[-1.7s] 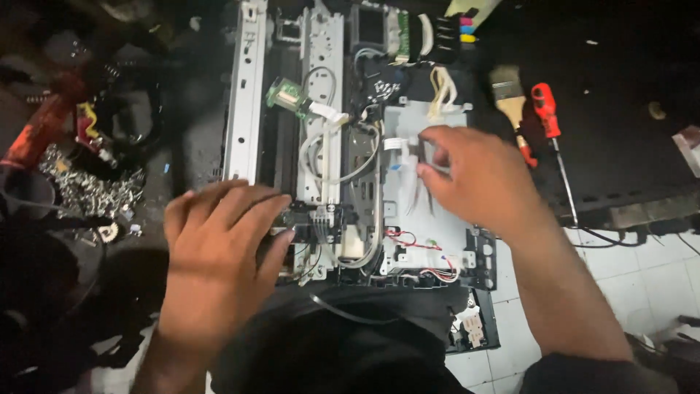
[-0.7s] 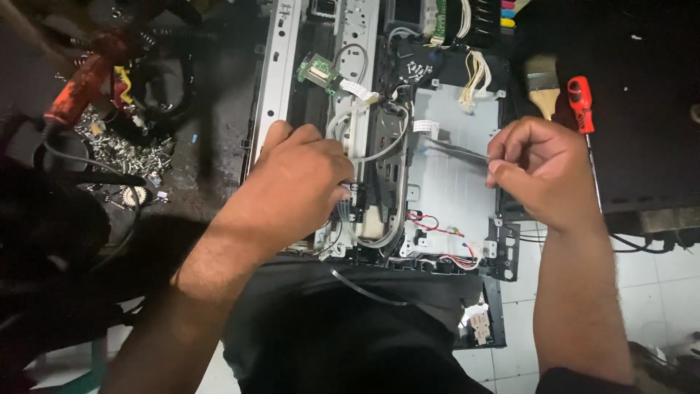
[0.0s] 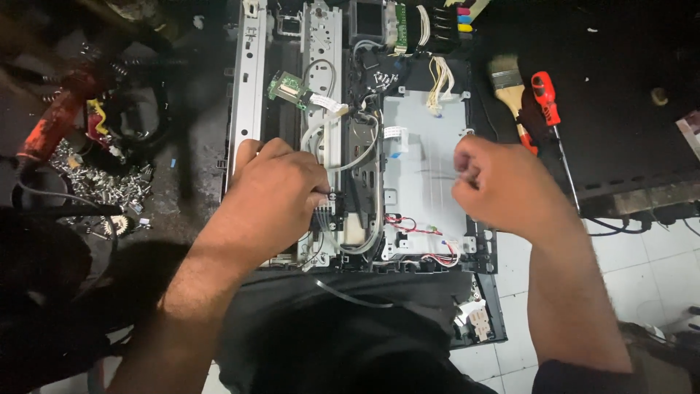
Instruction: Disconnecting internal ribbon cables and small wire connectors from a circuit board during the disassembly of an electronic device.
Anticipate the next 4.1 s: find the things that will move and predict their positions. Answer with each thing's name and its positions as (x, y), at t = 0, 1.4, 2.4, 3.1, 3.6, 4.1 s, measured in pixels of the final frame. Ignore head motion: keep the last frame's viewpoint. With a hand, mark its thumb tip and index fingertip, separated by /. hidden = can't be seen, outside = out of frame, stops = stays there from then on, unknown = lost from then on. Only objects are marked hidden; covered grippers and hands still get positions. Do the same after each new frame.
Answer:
metal tweezers: (446, 175) (334, 203) (335, 195) (432, 83) (432, 130) (447, 166)
small metal clip: hidden hidden (331, 181) (378, 153) (413, 132) (422, 164)
left hand: (320, 199)/(313, 209) (302, 205)/(300, 202) (309, 209)/(304, 191) (308, 213)/(311, 178) (313, 215)/(317, 174) (312, 218)/(323, 176)
right hand: (464, 183)/(462, 176) (342, 210)/(352, 219) (344, 206)/(336, 192) (438, 91)/(425, 74) (436, 135)/(417, 118) (444, 170)/(424, 162)

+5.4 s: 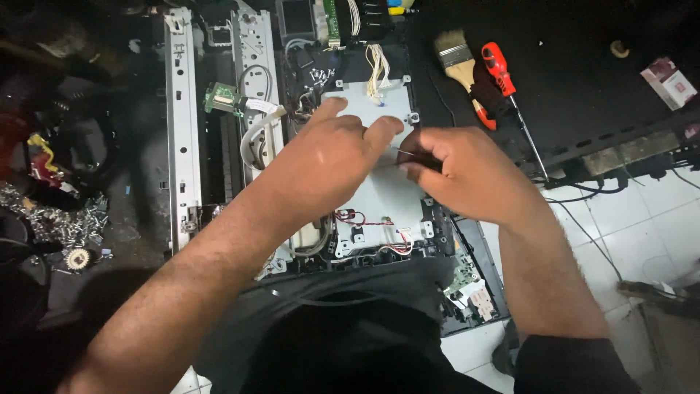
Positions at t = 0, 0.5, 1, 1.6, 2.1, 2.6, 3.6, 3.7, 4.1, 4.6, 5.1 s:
metal tweezers: (417, 158) (395, 173) (387, 178) (413, 183) stops
gray tube bundle with white connector: (274, 225) (274, 225) (274, 225) (271, 225) (249, 231) (251, 158) (209, 205) (209, 205) (220, 204) (220, 201) (224, 186)
left hand: (344, 147)/(384, 132) (330, 129)/(359, 117) (231, 229)/(226, 194) (212, 229)/(221, 231) (184, 229)/(207, 244) (184, 248)/(165, 196) (204, 245)/(181, 204) (207, 245)/(183, 203) (219, 244)/(208, 206) (221, 231)/(211, 201) (224, 228)/(218, 190)
right hand: (406, 171)/(411, 170) (403, 191)/(399, 167) (376, 190)/(376, 159) (287, 258)/(298, 257) (277, 250)/(285, 259) (260, 186)/(281, 202) (330, 208)/(338, 187) (325, 223)/(329, 197) (305, 205)/(289, 195) (292, 199)/(275, 193) (296, 208)/(291, 207)

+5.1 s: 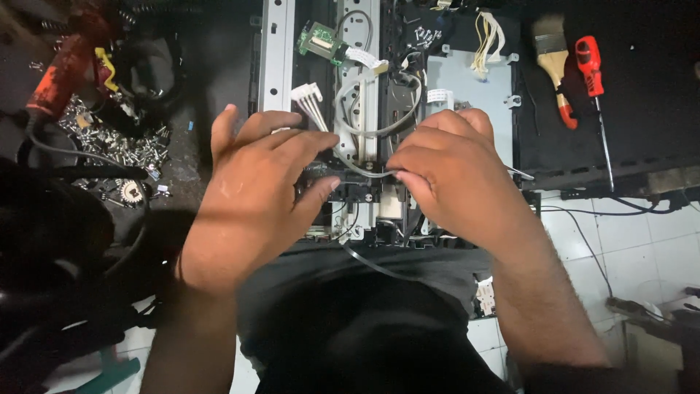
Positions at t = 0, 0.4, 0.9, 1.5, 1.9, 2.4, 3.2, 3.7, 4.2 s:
gray tube bundle with white connector: (330, 140) (327, 114) (317, 114) (305, 100) stops
small green circuit board with ribbon cable: (322, 42) (322, 42) (322, 42) (322, 42) (322, 42) (322, 42) (322, 44) (316, 24) outside
left hand: (332, 185)/(329, 143) (333, 176)/(332, 121) (256, 181)/(275, 144) (261, 235)/(259, 203) (317, 258)/(306, 224) (315, 250)/(318, 243) (325, 255)/(328, 265) (325, 258)/(331, 262) (327, 262)/(331, 261)
right hand: (397, 177)/(396, 175) (391, 161)/(392, 154) (389, 159)/(397, 163) (403, 178)/(396, 159) (452, 178)/(457, 159) (407, 77)/(400, 41) (336, 42)/(349, 36) (328, 48)/(330, 20) outside

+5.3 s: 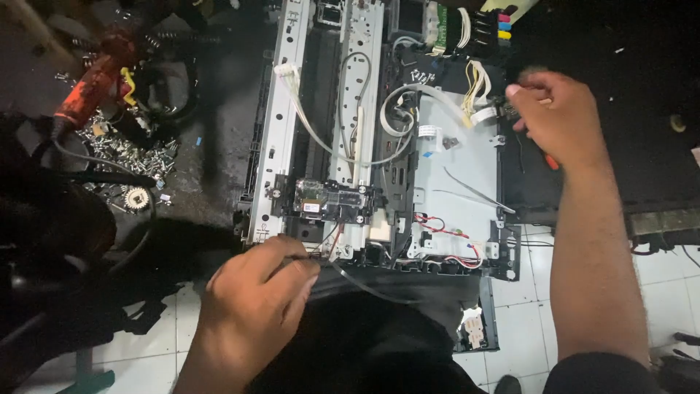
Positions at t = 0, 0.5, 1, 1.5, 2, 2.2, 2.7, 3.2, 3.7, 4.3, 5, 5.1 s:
gray tube bundle with white connector: (307, 126) (307, 126) (307, 126) (307, 126) (307, 126) (307, 125) (314, 84) (333, 52) (379, 12) (311, 43) (296, 127) (296, 127)
thin black wire: (365, 59) (365, 59) (365, 59) (365, 59) (365, 59) (365, 59) hidden hidden hidden (335, 160) (323, 156) (322, 155)
left hand: (311, 268)/(310, 267) (330, 246)/(333, 238) (336, 268)/(350, 273) (351, 277)/(351, 281) (346, 272)/(347, 275) (347, 271)/(348, 277) (343, 272)/(340, 284) (342, 271)/(342, 283) (343, 272)/(341, 286) (337, 267)/(347, 277) (337, 226)/(332, 224) (336, 226)/(317, 246)
right hand: (514, 88)/(512, 85) (519, 89)/(511, 93) (507, 85)/(517, 63) (378, 62)/(373, 34) (352, 74)/(352, 59) (336, 166)/(334, 141) (349, 138)/(337, 127) (356, 113)/(346, 101) (356, 85)/(360, 77) (336, 74)/(334, 69) (303, 205)/(291, 223) (303, 221)/(296, 240)

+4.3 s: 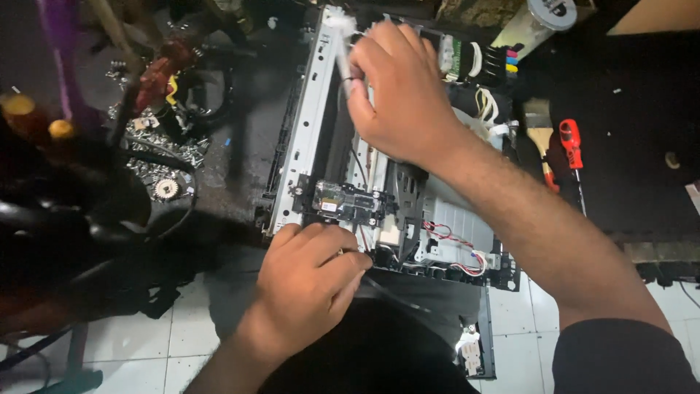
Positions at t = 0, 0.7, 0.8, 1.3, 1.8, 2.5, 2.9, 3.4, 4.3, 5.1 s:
gray tube bundle with white connector: (345, 60) (324, 133) stops
thin black wire: (358, 162) (351, 155) (350, 154) (343, 149) (353, 205) (359, 225) (362, 231) (371, 228) (365, 217) (355, 212)
left hand: (355, 257)/(364, 266) (356, 221)/(352, 218) (354, 221)/(337, 237) (368, 205)/(330, 140) (370, 206)/(362, 202) (298, 262)/(333, 248) (332, 244)/(341, 249) (367, 221)/(357, 223) (359, 198)/(359, 190) (365, 204)/(369, 211)
right hand: (366, 87)/(365, 82) (347, 179)/(339, 189) (349, 189)/(343, 203) (392, 195)/(379, 162) (371, 211)/(380, 220) (378, 224)/(371, 225) (377, 227)/(369, 223) (377, 220)/(374, 218) (362, 186)/(354, 192) (370, 216)/(384, 200)

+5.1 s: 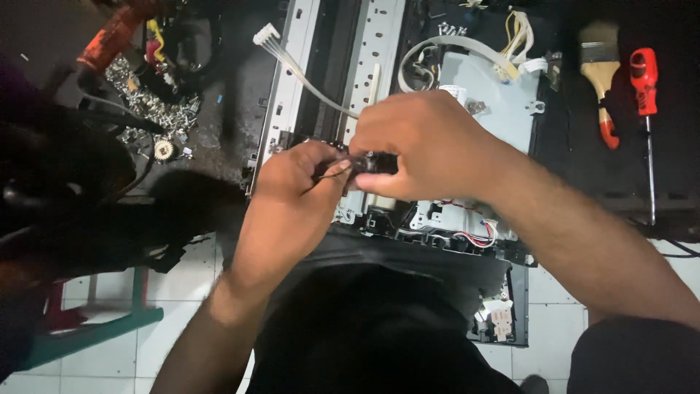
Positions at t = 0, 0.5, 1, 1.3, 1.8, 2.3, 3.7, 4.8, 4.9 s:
thin black wire: (331, 175) (346, 167) (349, 159) (352, 154) (362, 146) (360, 137) (361, 136) (376, 118) (373, 115)
left hand: (340, 166)/(350, 173) (307, 207)/(318, 214) (295, 217)/(318, 241) (344, 177)/(342, 177) (351, 141)/(333, 120) (285, 142)/(270, 125) (349, 132)/(348, 127) (336, 151)/(338, 158) (344, 158)/(340, 165)
right hand: (351, 179)/(366, 160) (361, 138)/(384, 152) (365, 129)/(391, 144) (355, 145)/(364, 153) (383, 168)/(366, 162) (420, 158)/(415, 139) (393, 81)/(393, 79) (389, 69)/(402, 65) (388, 60)/(402, 60)

